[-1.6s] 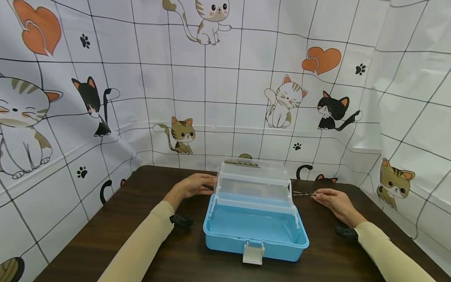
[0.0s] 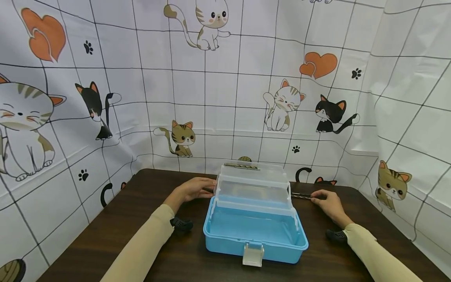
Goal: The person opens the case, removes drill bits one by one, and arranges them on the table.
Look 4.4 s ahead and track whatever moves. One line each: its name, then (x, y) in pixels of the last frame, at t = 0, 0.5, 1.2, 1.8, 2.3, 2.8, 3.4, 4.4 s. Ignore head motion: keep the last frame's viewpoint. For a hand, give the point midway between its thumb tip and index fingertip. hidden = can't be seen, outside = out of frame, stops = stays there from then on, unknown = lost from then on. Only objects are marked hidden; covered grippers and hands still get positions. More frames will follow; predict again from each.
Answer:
right hand: (308, 197) (309, 193) (294, 172) (261, 163) (257, 167) stops

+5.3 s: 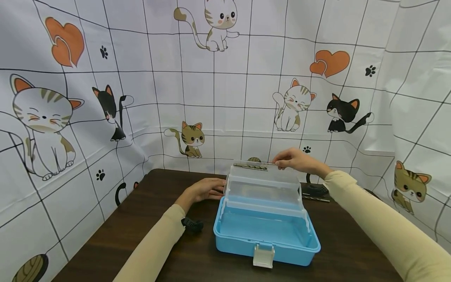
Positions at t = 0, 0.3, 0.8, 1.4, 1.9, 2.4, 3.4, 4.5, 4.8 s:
thin brass-colored drill bit: (261, 163) (272, 163) (292, 164) (313, 174) (316, 191) (316, 197) (313, 199) (319, 209) (318, 207)
right hand: (272, 163) (280, 162) (300, 163) (321, 175) (321, 188) (321, 195) (315, 198) (312, 206) (311, 204)

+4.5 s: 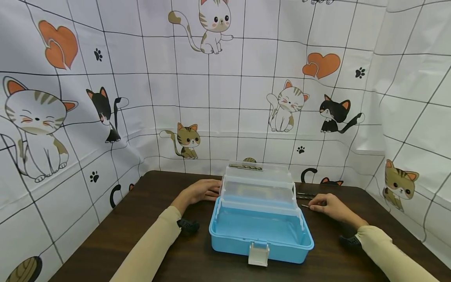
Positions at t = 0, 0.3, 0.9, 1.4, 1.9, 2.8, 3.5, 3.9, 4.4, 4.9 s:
right hand: (306, 206) (305, 203) (305, 201) (301, 182) (275, 164) (247, 165) (250, 167) stops

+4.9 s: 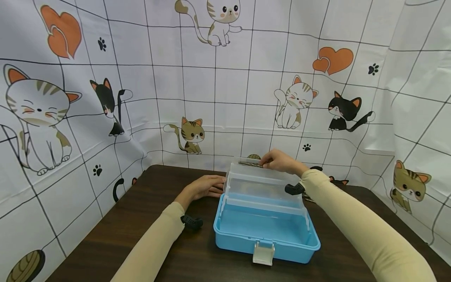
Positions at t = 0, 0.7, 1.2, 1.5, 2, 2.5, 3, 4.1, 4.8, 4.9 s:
thick brass-colored drill bit: (254, 164) (258, 165) (258, 164) (258, 165) (265, 160) (289, 159) (308, 166) (322, 198) stops
right hand: (258, 165) (263, 165) (262, 165) (265, 163) (272, 160) (296, 159) (315, 169) (331, 198) (326, 198) (326, 198)

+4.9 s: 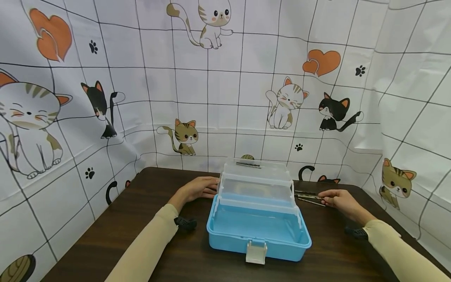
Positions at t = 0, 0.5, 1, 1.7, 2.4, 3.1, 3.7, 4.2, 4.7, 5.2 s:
right hand: (318, 196) (317, 198) (316, 200) (317, 187) (287, 167) (261, 163) (251, 167) (248, 166) (249, 166) (252, 163)

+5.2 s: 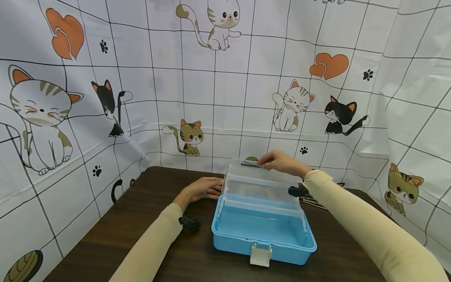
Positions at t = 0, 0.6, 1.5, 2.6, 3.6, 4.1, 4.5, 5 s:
small thin metal drill bit: (252, 163) (276, 164) (312, 181) (308, 195) (308, 193) (308, 193) (308, 193) hidden
right hand: (257, 165) (281, 166) (315, 183) (311, 196) (309, 187) (291, 167) (275, 164) (257, 167)

